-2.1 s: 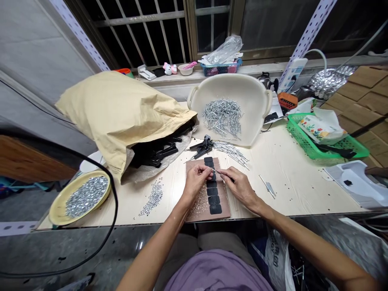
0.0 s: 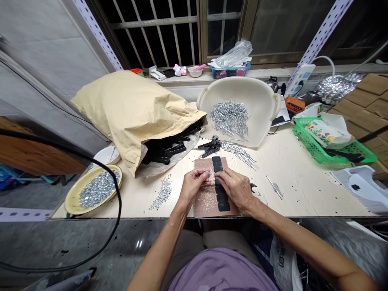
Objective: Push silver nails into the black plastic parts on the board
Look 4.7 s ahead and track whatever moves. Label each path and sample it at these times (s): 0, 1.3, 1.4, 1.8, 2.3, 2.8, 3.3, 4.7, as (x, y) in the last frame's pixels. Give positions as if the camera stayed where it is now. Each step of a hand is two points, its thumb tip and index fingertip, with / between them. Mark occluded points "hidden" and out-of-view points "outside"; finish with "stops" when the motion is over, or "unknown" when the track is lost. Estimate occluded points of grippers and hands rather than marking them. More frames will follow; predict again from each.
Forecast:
black plastic part with metal rod: (233, 183) (227, 184) (228, 183) (229, 183) (231, 181) (237, 176) (227, 182) (211, 185)
left hand: (210, 173)/(210, 172) (210, 176)/(209, 177) (211, 175)/(210, 177) (214, 175)/(213, 178) (215, 173)/(213, 175) (213, 170)/(212, 171) (193, 194)/(195, 195) (166, 181)/(169, 181)
right hand: (218, 178)/(216, 177) (215, 178)/(216, 184) (215, 178)/(217, 184) (218, 179)/(216, 182) (220, 176)/(219, 181) (223, 172)/(219, 171) (223, 181)/(218, 179) (205, 187)/(200, 183)

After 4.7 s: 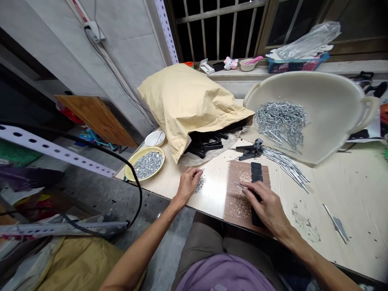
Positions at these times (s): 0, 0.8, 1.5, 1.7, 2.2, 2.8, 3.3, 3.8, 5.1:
black plastic part with metal rod: (253, 192) (259, 198) (265, 201) (266, 201) (261, 198) (293, 185) (286, 177) (286, 202) (285, 200)
left hand: (203, 172)/(204, 174) (234, 178)/(235, 178) (240, 180)/(238, 179) (240, 180)/(238, 179) (240, 181)/(239, 181) (248, 184)/(244, 174) (249, 185)/(247, 176) (247, 185)/(246, 175) (244, 184)/(245, 174)
right hand: (245, 192)/(240, 186) (245, 187)/(238, 181) (248, 187)/(246, 187) (248, 187)/(244, 186) (247, 185)/(246, 194) (276, 178)/(272, 178) (271, 179)/(268, 179) (272, 194)/(268, 200) (270, 200)/(269, 203)

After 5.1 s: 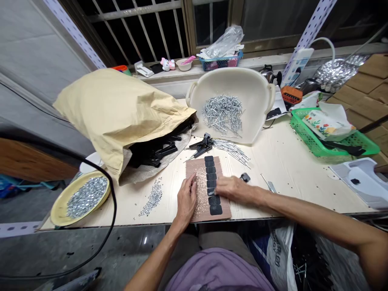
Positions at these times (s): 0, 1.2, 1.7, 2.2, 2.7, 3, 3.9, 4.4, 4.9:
black plastic part with metal rod: (233, 184) (258, 190) stops
black plastic part with metal rod: hidden (195, 148) (190, 150) (194, 177) (202, 179) (208, 179) (210, 180) (219, 176) (218, 176)
left hand: (195, 183)/(196, 174) (156, 185)/(158, 184) (157, 181)/(160, 183) (170, 171)/(174, 173) (177, 174)/(178, 171) (180, 175)/(182, 173) (183, 177)/(185, 178) (178, 176)/(180, 175) (186, 162)/(185, 166)
right hand: (218, 190)/(220, 192) (187, 156)/(191, 157) (184, 152)/(179, 150) (184, 178)/(176, 173) (189, 178)/(186, 176) (193, 178)/(192, 177) (193, 179)/(194, 180) (205, 171)/(204, 170) (208, 173)/(206, 172)

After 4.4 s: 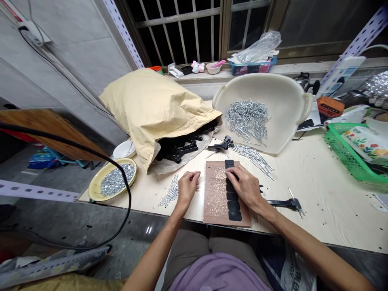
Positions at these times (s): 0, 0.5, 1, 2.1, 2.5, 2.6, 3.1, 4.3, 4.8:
black plastic part with metal rod: (242, 181) (242, 181) (238, 178) (242, 186) (243, 186) (243, 186) (240, 186) (262, 195) (256, 197)
left hand: (201, 174)/(202, 173) (208, 162)/(206, 165) (209, 165)/(211, 171) (216, 175)/(214, 175) (215, 176)/(214, 180) (215, 176)/(215, 180) (215, 174)/(216, 176) (233, 178)/(232, 180) (235, 180)/(232, 181)
right hand: (229, 173)/(227, 173) (232, 175)/(229, 175) (226, 173)/(221, 169) (225, 180)/(222, 178) (226, 181)/(225, 181) (226, 181)/(225, 181) (225, 180)/(220, 177) (252, 189)/(246, 182) (246, 191)/(237, 183)

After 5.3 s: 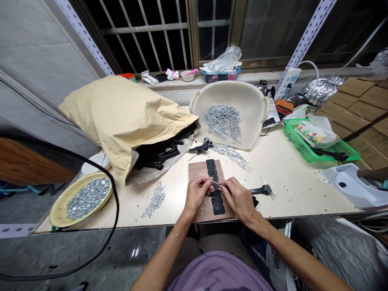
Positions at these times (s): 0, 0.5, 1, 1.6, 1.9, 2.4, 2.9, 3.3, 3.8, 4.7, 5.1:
black plastic part with metal rod: (235, 192) (233, 193) (230, 191) (231, 185) (237, 170) (235, 163) (235, 178) (235, 178) (238, 184) (249, 190) (279, 191)
left hand: (213, 180)/(213, 179) (212, 181)/(212, 180) (209, 181)/(209, 180) (204, 178)/(208, 176) (202, 176)/(205, 174) (200, 175)/(204, 173) (199, 175)/(203, 174) (200, 175)/(203, 174) (200, 175)/(204, 177) stops
right hand: (223, 187)/(220, 185) (220, 186)/(218, 186) (217, 187)/(214, 186) (218, 182)/(216, 183) (222, 169)/(221, 170) (221, 172)/(221, 174) (222, 181)/(220, 184) (221, 182)/(220, 185) (223, 190)/(223, 191) (232, 190)/(230, 190) (253, 189)/(254, 190)

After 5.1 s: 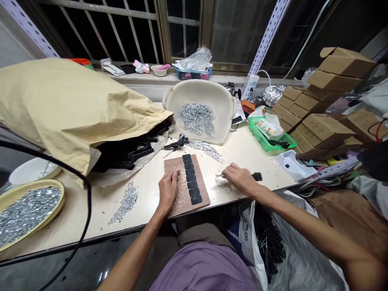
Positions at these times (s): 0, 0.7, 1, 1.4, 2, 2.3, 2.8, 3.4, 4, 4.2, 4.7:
black plastic part with metal rod: (173, 145) (173, 145) (174, 149) (183, 147) (179, 178) (173, 183) (165, 188) (172, 189) (181, 185) stops
left hand: (178, 172)/(181, 174) (173, 177)/(179, 177) (122, 198)/(128, 193) (125, 188)/(128, 190) (125, 189)/(128, 190) (125, 191)/(128, 192) (135, 187)/(138, 189) (146, 189)/(147, 186) (148, 188)/(150, 187) stops
right hand: (224, 178)/(225, 179) (192, 161)/(191, 160) (162, 150)/(163, 151) (173, 150)/(174, 150) (166, 179)/(165, 179) (158, 184)/(156, 184) (149, 191)/(144, 190) (157, 191)/(153, 190) (164, 189)/(162, 188) (165, 188)/(162, 187) (163, 189)/(165, 189)

